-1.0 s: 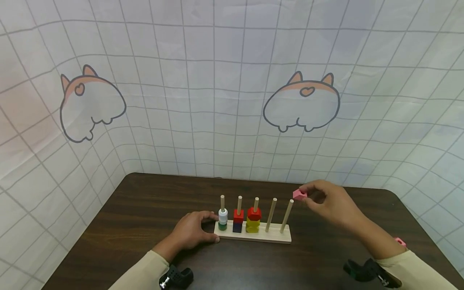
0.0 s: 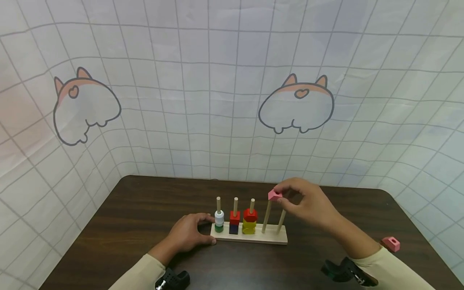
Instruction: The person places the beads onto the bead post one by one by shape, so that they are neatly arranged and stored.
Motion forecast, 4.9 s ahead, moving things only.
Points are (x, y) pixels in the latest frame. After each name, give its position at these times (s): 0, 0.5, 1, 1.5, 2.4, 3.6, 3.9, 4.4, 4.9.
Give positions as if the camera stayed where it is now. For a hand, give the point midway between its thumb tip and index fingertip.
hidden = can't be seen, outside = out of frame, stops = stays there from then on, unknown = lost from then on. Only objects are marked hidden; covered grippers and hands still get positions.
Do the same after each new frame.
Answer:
pink trapezoid bead: (275, 196) (269, 200) (268, 208) (266, 216) (263, 228) stops
right hand: (274, 195) (269, 200) (269, 204) (267, 213) (264, 222) (334, 217) (360, 218) (377, 227) (377, 232)

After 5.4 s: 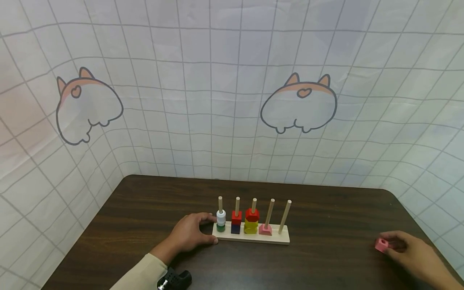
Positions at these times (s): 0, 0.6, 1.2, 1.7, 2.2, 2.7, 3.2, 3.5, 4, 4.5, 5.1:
pink trapezoid bead: (382, 245) (359, 239) (341, 235) (325, 224) (316, 207) (309, 198) (297, 193) (288, 193) (277, 195) (271, 198) (269, 209)
right hand: (375, 239) (353, 236) (338, 233) (323, 223) (316, 209) (309, 201) (299, 194) (289, 195) (278, 196) (273, 200) (271, 208)

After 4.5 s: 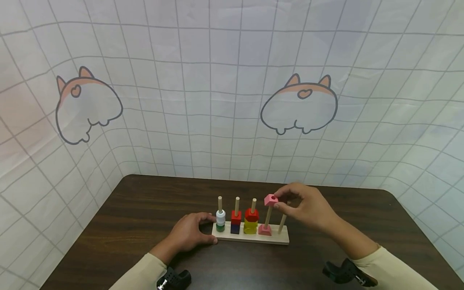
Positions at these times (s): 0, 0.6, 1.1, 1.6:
pink trapezoid bead: (271, 200) (268, 210) (267, 220) (265, 225)
right hand: (273, 201) (271, 209) (269, 218) (267, 223)

